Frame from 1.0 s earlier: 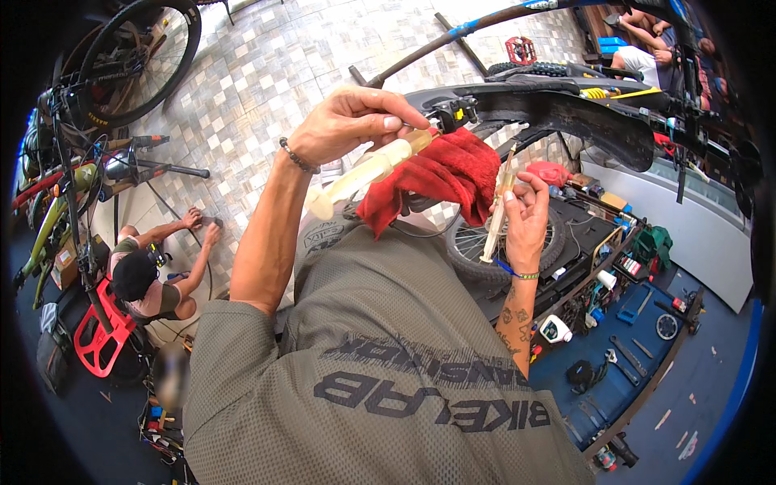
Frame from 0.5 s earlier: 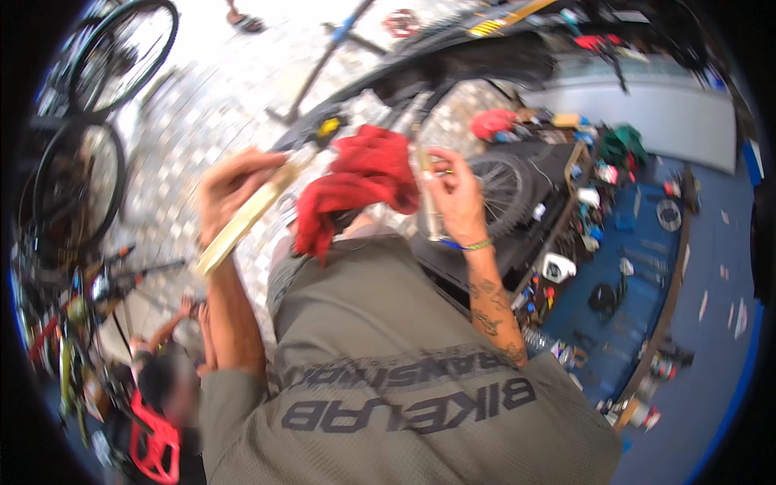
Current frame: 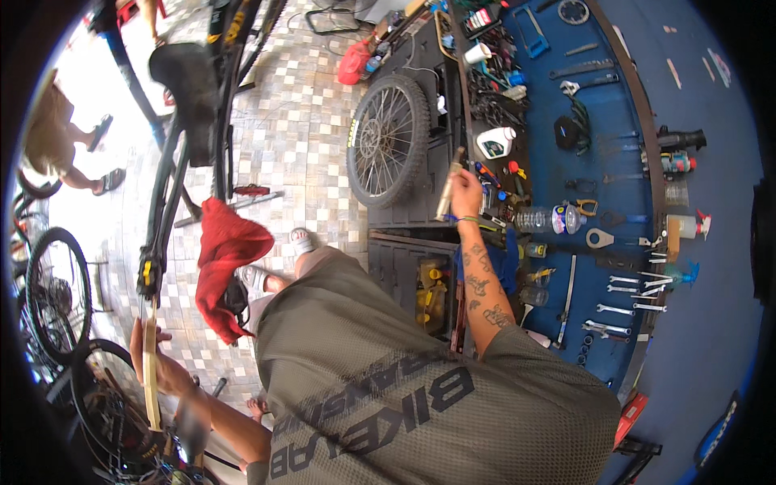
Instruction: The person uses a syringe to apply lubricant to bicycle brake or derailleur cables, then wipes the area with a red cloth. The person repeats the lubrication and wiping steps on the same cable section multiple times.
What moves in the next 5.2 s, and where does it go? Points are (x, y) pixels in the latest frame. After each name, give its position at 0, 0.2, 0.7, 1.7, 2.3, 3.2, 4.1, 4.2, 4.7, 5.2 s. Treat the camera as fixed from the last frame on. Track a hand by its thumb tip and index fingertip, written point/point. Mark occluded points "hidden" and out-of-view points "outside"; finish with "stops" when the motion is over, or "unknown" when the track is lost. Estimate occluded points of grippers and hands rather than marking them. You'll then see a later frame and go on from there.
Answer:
large syringe with yellowish fluid: (150, 367) (141, 371) (129, 387) (180, 354) (188, 357) (182, 357) (181, 359) (180, 360) (171, 366) (175, 367)
small slim syringe: (449, 188) (488, 200) (479, 203) hidden hidden hidden hidden hidden hidden hidden
left hand: (146, 335)/(135, 320) (138, 350)/(127, 328) (125, 350)/(117, 331) (159, 328)/(153, 312) (162, 323)/(151, 310) (165, 324)/(151, 310) (164, 323)/(152, 305) (164, 323)/(151, 304) (178, 368)/(151, 345) (179, 351)/(157, 351)
right hand: (451, 173)/(456, 170) (490, 190)/(494, 187) (478, 204)/(478, 194) (179, 289)/(171, 295) (168, 291)/(164, 296) (175, 326)/(165, 328) (169, 328)/(160, 328) (169, 329)/(158, 330) (171, 298)/(170, 310) (168, 294)/(164, 303)

